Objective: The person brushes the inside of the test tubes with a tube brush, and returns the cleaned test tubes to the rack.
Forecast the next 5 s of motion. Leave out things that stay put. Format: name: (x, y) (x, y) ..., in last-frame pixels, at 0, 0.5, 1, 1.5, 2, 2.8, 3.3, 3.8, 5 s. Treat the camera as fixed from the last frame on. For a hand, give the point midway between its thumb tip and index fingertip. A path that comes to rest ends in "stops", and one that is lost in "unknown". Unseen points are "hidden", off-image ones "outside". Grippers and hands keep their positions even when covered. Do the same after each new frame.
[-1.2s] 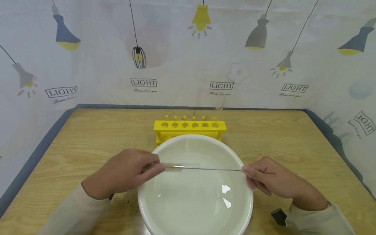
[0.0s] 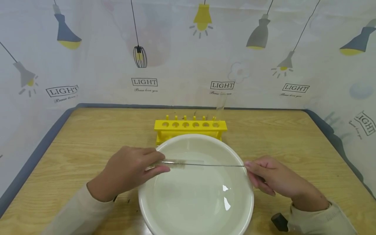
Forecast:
clear glass test tube: (175, 164) (175, 164) (176, 165) (179, 168) (181, 171) (178, 170) (177, 168) (177, 167) (175, 166)
wire-handled tube brush: (200, 165) (198, 165) (196, 167) (194, 170) (190, 174) (186, 172) (186, 170) (188, 169) (195, 166)
left hand: (167, 164) (167, 164) (169, 165) (171, 168) (173, 171) (171, 170) (169, 170) (168, 169) (166, 168)
right hand: (250, 172) (249, 172) (247, 173) (245, 177) (241, 184) (232, 180) (230, 178) (232, 173) (238, 169)

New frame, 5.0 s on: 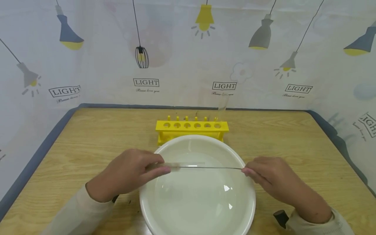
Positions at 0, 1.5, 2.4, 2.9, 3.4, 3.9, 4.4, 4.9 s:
wire-handled tube brush: (196, 167) (207, 170) (210, 166) (208, 168) (206, 168) (204, 170) (198, 174) (193, 174)
left hand: (167, 169) (166, 170) (173, 164) (173, 164) (173, 164) (172, 165) (176, 168) (176, 170)
right hand: (240, 170) (260, 175) (261, 169) (259, 171) (257, 172) (253, 174) (249, 179) (242, 182)

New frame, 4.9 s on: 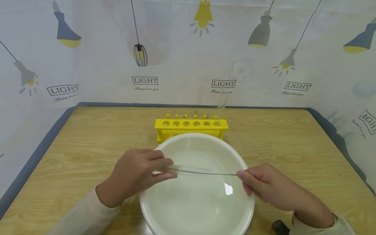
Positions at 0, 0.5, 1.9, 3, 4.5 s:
clear glass test tube: (181, 169) (181, 170) (177, 166) (176, 169) (172, 162)
wire-handled tube brush: (192, 172) (189, 171) (191, 167) (202, 171) (204, 161)
left hand: (175, 168) (175, 170) (164, 172) (162, 173) (158, 168)
right hand: (241, 180) (236, 181) (236, 171) (255, 177) (249, 166)

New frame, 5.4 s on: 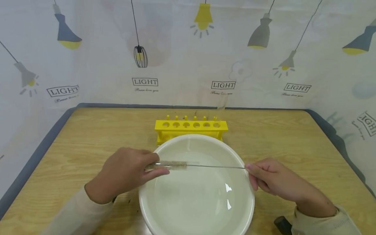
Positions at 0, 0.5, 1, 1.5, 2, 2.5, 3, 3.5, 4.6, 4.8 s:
clear glass test tube: (172, 165) (172, 166) (175, 169) (177, 172) (179, 174) (179, 174) (177, 172) (175, 169) (172, 163) (171, 161)
wire-handled tube brush: (201, 166) (199, 168) (197, 171) (192, 175) (187, 176) (185, 175) (185, 173) (190, 170) (199, 163) (201, 161)
left hand: (160, 169) (161, 169) (163, 171) (166, 173) (168, 176) (167, 177) (163, 176) (162, 175) (158, 168) (157, 167)
right hand: (248, 174) (248, 176) (246, 179) (243, 189) (235, 192) (231, 185) (231, 180) (237, 177) (244, 169) (246, 166)

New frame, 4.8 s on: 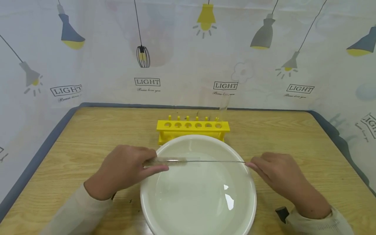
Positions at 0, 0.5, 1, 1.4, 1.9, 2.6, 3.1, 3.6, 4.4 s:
clear glass test tube: (173, 161) (173, 163) (173, 166) (171, 166) (166, 169) (160, 172) (154, 173) (148, 172) (130, 169)
wire-handled tube brush: (202, 161) (204, 164) (207, 168) (210, 170) (211, 171) (212, 174) (213, 174) (216, 172) (223, 171)
left hand: (159, 167) (159, 168) (160, 169) (159, 170) (154, 173) (148, 176) (143, 177) (137, 177) (124, 175)
right hand: (248, 167) (252, 170) (258, 175) (263, 177) (263, 177) (264, 178) (264, 177) (270, 175) (276, 173)

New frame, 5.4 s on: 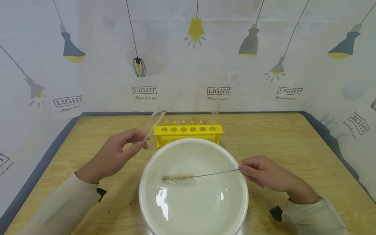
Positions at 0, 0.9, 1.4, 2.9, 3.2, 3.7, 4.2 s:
clear glass test tube: (152, 127) (161, 107) (161, 108) (161, 118) stops
left hand: (150, 141) (168, 119) (168, 119) (166, 124) (157, 118) (187, 132) (209, 120)

